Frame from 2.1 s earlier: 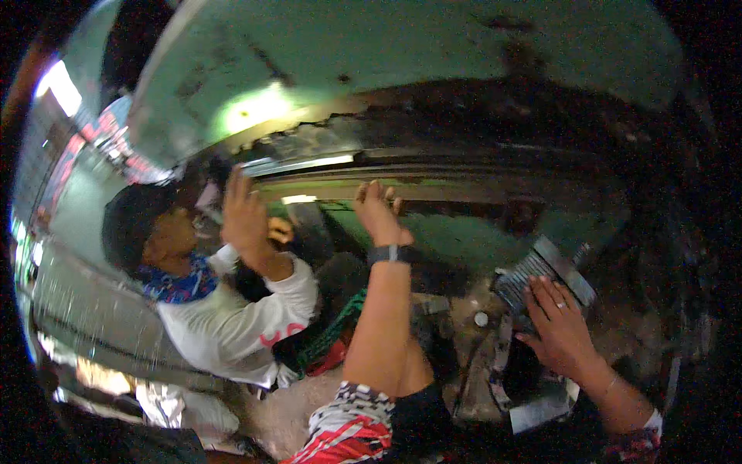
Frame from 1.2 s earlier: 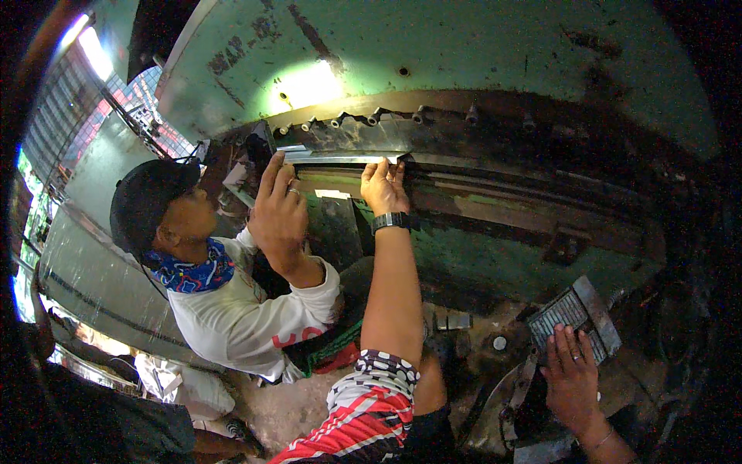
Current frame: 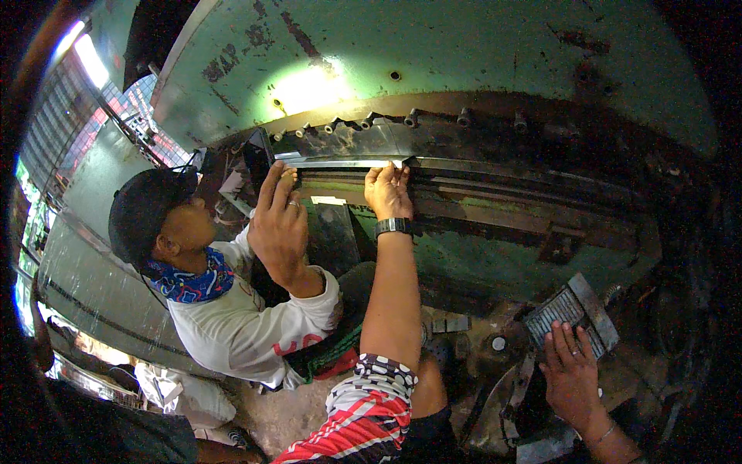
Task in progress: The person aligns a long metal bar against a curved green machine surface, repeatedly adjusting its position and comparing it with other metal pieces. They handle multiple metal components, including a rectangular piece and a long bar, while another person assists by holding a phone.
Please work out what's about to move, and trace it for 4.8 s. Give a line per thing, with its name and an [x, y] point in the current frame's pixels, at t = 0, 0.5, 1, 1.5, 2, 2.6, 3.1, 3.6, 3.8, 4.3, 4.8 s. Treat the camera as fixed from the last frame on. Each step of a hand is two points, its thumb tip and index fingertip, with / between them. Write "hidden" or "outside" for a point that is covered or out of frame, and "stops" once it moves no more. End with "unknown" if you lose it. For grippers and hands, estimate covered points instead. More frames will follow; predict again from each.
long shiny bent sheet-metal bar: [340, 162] [358, 162] [382, 163] [392, 168] [394, 168] [394, 170] [393, 169] [394, 166] [398, 168] stops
left hand: [388, 162]/[381, 164] [420, 158]/[416, 163] [458, 163]/[455, 172] [473, 171]/[472, 176] [478, 172]/[476, 176] [480, 172]/[477, 176] [476, 172]/[473, 178] [472, 169]/[471, 176] [462, 166]/[467, 176] [474, 170]/[476, 182] [479, 166]/[482, 178]
right hand: [545, 372]/[552, 339] [545, 373]/[553, 340] [542, 370]/[551, 338] [542, 376]/[549, 341] [561, 370]/[570, 345] [564, 393]/[577, 394] [563, 388]/[575, 388] stops

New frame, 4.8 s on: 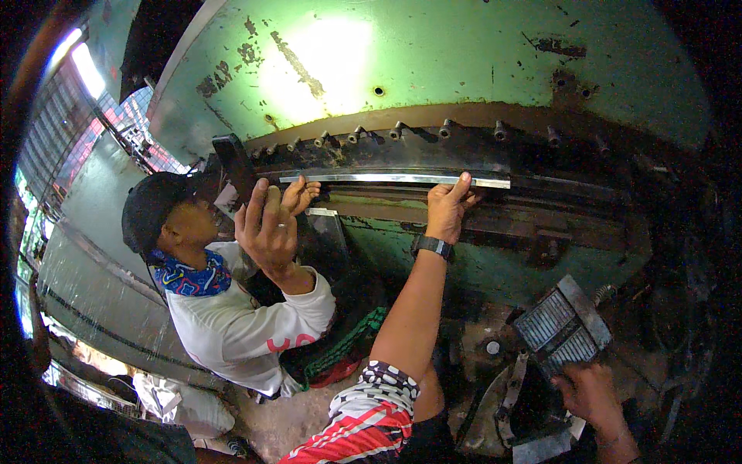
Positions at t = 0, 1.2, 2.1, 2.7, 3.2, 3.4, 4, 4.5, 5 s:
left hand: [465, 173]/[469, 185] [471, 178]/[471, 185] [446, 168]/[448, 181] [436, 165]/[436, 177] [439, 169]/[444, 180] [439, 169]/[442, 179] [440, 173]/[442, 183] [442, 175]/[445, 180] [444, 179]/[441, 189]
right hand: [557, 384]/[569, 382] [557, 385]/[569, 382] [556, 387]/[571, 385] [530, 380]/[542, 345] [530, 373]/[537, 344] [531, 375]/[537, 345] [526, 375]/[532, 347] [526, 374]/[531, 346] [530, 360]/[535, 332]

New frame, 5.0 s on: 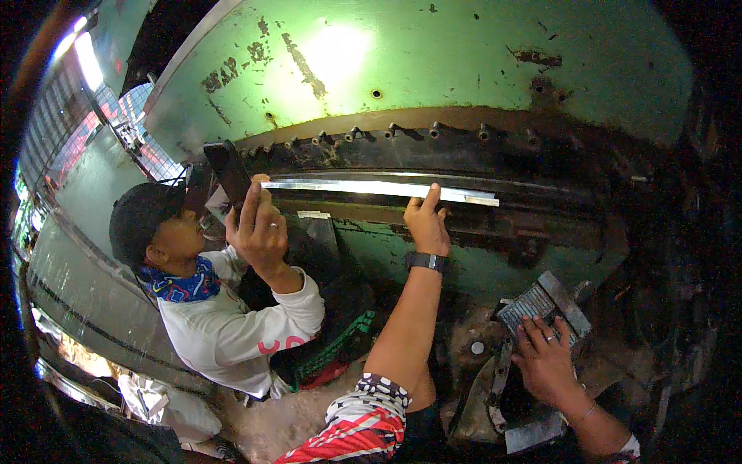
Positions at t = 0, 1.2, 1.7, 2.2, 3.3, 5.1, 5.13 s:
long shiny bent sheet-metal bar: [377, 188] [392, 186] [394, 180] [402, 182] [396, 180] [404, 185] [406, 185]
left hand: [435, 184]/[432, 193] [444, 198]/[414, 202] [445, 193]/[425, 192] [445, 191]/[442, 192] [450, 188]/[447, 190] [454, 192]/[450, 196] [455, 192]/[450, 196]
right hand: [519, 360]/[523, 333] [505, 195]/[500, 196] [507, 184]/[502, 190] [500, 194]/[497, 196] [527, 376]/[539, 363] [530, 378]/[542, 372] [530, 378]/[541, 372]

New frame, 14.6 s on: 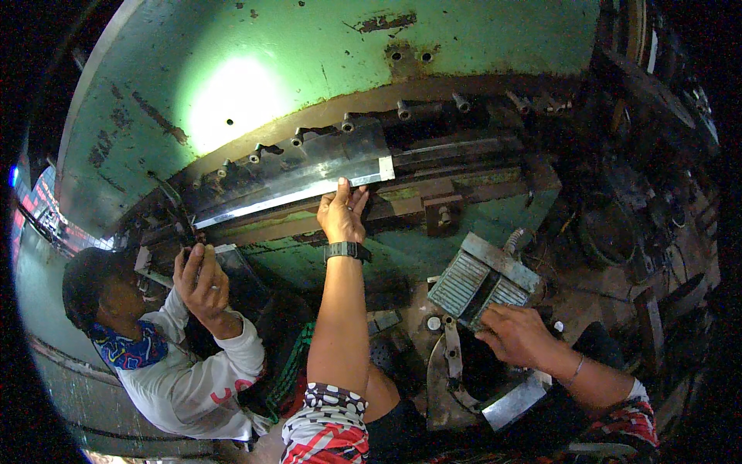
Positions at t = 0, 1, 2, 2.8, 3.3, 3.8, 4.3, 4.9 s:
long shiny bent sheet-metal bar: [289, 191] [284, 192] [284, 192] [284, 192] [284, 192] [289, 190] [280, 194] [236, 205]
left hand: [342, 176]/[340, 192] [443, 246]/[434, 234] [447, 275]/[434, 261] [450, 273]/[437, 258] [316, 203]/[306, 206] [312, 184]/[316, 188] [306, 185]/[311, 193] [247, 202]/[252, 205]
right hand: [482, 337]/[491, 326] [497, 326]/[507, 317] [487, 336]/[496, 326] [492, 333]/[503, 324] [461, 335]/[459, 298] [461, 329]/[459, 299] [466, 325]/[462, 296] [467, 325]/[462, 297]

